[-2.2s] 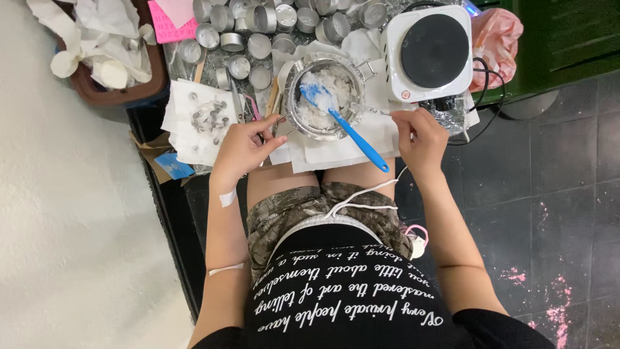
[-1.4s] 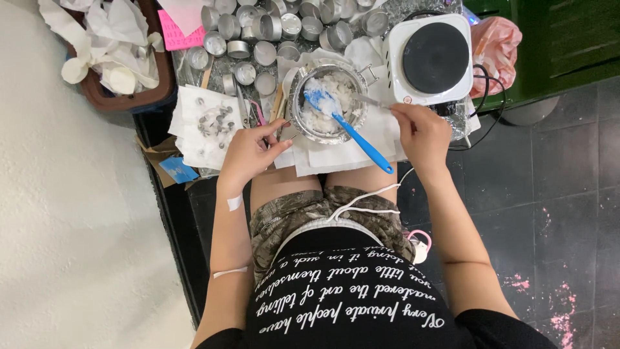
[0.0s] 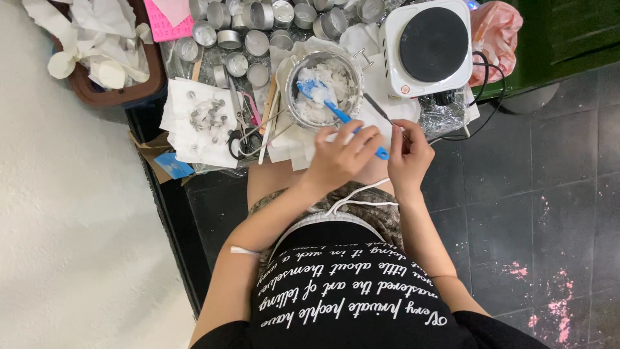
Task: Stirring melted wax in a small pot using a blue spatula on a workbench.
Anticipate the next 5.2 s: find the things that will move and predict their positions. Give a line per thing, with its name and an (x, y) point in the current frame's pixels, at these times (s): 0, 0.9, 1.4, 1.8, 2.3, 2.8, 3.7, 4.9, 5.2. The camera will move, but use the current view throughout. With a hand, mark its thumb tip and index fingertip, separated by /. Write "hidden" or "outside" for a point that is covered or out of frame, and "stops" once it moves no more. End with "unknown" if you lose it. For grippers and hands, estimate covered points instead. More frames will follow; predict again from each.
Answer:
blue silicone spatula: (341, 114) (277, 92) (277, 92) (279, 92) (279, 95) (299, 101) (342, 89) (404, 76) (360, 88)
thin metal scraping tool: (380, 111) (357, 115) (360, 136) (363, 115) (359, 114) (340, 139) stops
left hand: (371, 144)/(376, 136) (264, 94)/(262, 91) (264, 93)/(262, 90) (265, 95)/(263, 92) (264, 95)/(262, 93) (300, 112)/(293, 105) (299, 144)/(280, 146) (308, 148)/(286, 158) (310, 149)/(287, 159)
right hand: (396, 127)/(396, 123) (374, 128)/(374, 121) (382, 145)/(378, 139) (380, 124)/(377, 118) (379, 125)/(374, 117) (366, 126)/(367, 106) (338, 98)/(334, 85) (438, 49)/(437, 47) (359, 73)/(359, 73)

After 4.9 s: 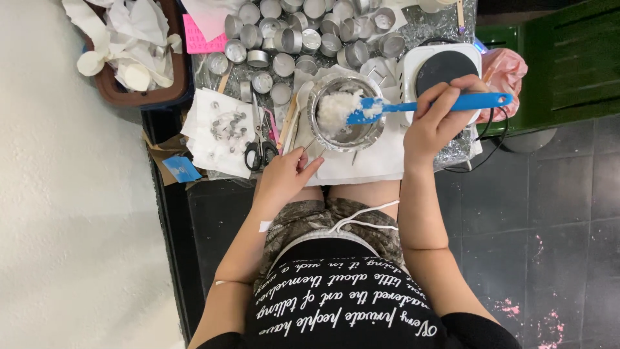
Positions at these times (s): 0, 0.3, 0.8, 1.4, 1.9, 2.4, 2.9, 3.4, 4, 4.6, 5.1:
blue silicone spatula: (418, 106) (376, 112) (402, 106) (350, 107) (379, 94) (353, 97) (358, 96) (384, 89) (372, 96) (388, 136) (382, 124)
right hand: (453, 85)/(452, 83) (378, 99)/(378, 99) (413, 89)/(416, 86) (352, 87)/(352, 87) (373, 74)/(372, 71) (347, 81)/(348, 76) (362, 75)/(365, 70) (385, 72)/(385, 68) (367, 112)/(366, 101) (396, 123)/(385, 136) (390, 126)/(391, 129)

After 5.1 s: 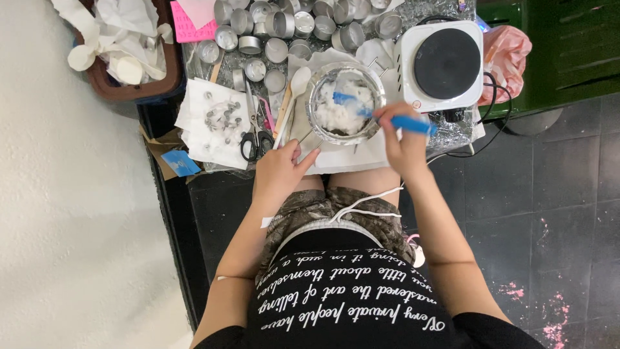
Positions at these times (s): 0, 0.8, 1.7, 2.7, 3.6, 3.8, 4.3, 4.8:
blue silicone spatula: (380, 114) (398, 93) (387, 101) (383, 99) (379, 113) (379, 109) (377, 91) (380, 133)
right hand: (387, 116)/(389, 119) (403, 79)/(412, 77) (376, 107)/(380, 102) (418, 75)/(425, 71) (401, 139)/(396, 110) (417, 120)/(389, 107) (412, 103)/(383, 88) (394, 137)/(385, 129)

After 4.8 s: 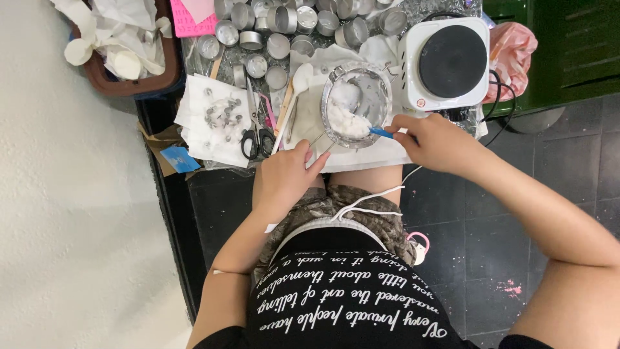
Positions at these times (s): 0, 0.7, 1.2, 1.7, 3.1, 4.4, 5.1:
blue silicone spatula: (384, 133) (396, 130) (420, 111) (387, 113) (368, 136) (373, 89) (359, 125)
small steel melting pot: (356, 106) (343, 103) (342, 102) (345, 102) (340, 100) (336, 95) (332, 89)
left hand: (327, 157)/(304, 161) (316, 156)/(294, 162) (315, 156)/(294, 162) (317, 156)/(296, 162) (317, 156)/(293, 165) (309, 147)/(287, 153) (312, 147)/(291, 155)
right hand: (398, 137)/(389, 129) (416, 140)/(406, 139) (432, 134)/(427, 121) (408, 128)/(405, 114) (380, 148)/(372, 148) (402, 100)/(383, 87) (374, 128)/(374, 134)

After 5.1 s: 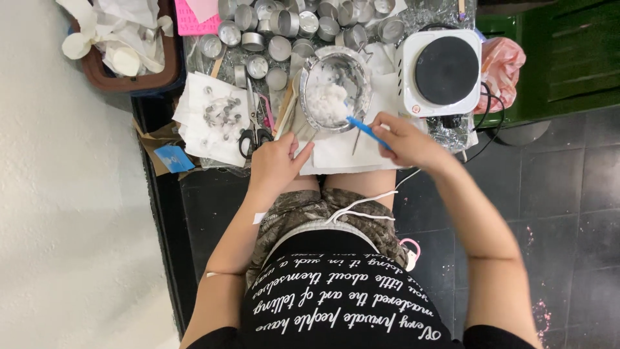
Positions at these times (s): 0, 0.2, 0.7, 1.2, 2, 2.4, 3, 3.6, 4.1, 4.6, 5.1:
blue silicone spatula: (359, 126) (356, 130) (398, 115) (385, 108) (390, 107) (373, 133) (386, 118) (382, 98) (379, 134) (372, 117) (365, 117)
small steel melting pot: (335, 89) (338, 90) (337, 100) (339, 99) (350, 98) (348, 98) (342, 102) (348, 102) (350, 103) (344, 100) (345, 103)
right hand: (375, 129)/(374, 136) (371, 139)/(368, 144) (403, 138)/(400, 133) (406, 127)/(405, 115) (403, 112)/(408, 107) (387, 141)/(384, 145) (402, 134)/(399, 125) (417, 116)/(395, 98) (395, 140)/(395, 136) (393, 133)/(390, 120) (396, 129)/(380, 119)

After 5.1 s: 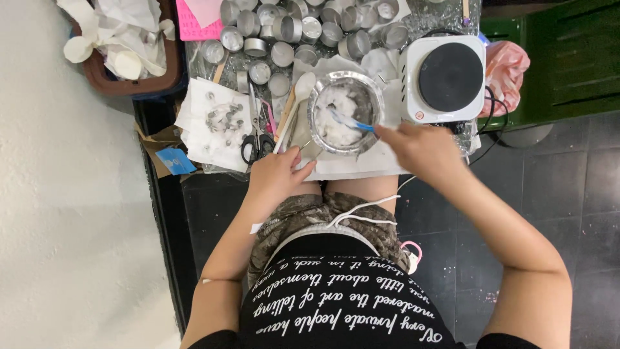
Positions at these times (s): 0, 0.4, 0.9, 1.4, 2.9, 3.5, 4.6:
blue silicone spatula: (366, 127) (369, 121) (383, 133) (388, 122) (388, 129) (387, 125) (380, 115)
right hand: (397, 139)/(381, 129) (397, 134)/(380, 122) (416, 148)/(391, 132) (415, 129)/(409, 125) (406, 137)/(413, 126) (403, 130)/(406, 125) (394, 115)/(404, 114)

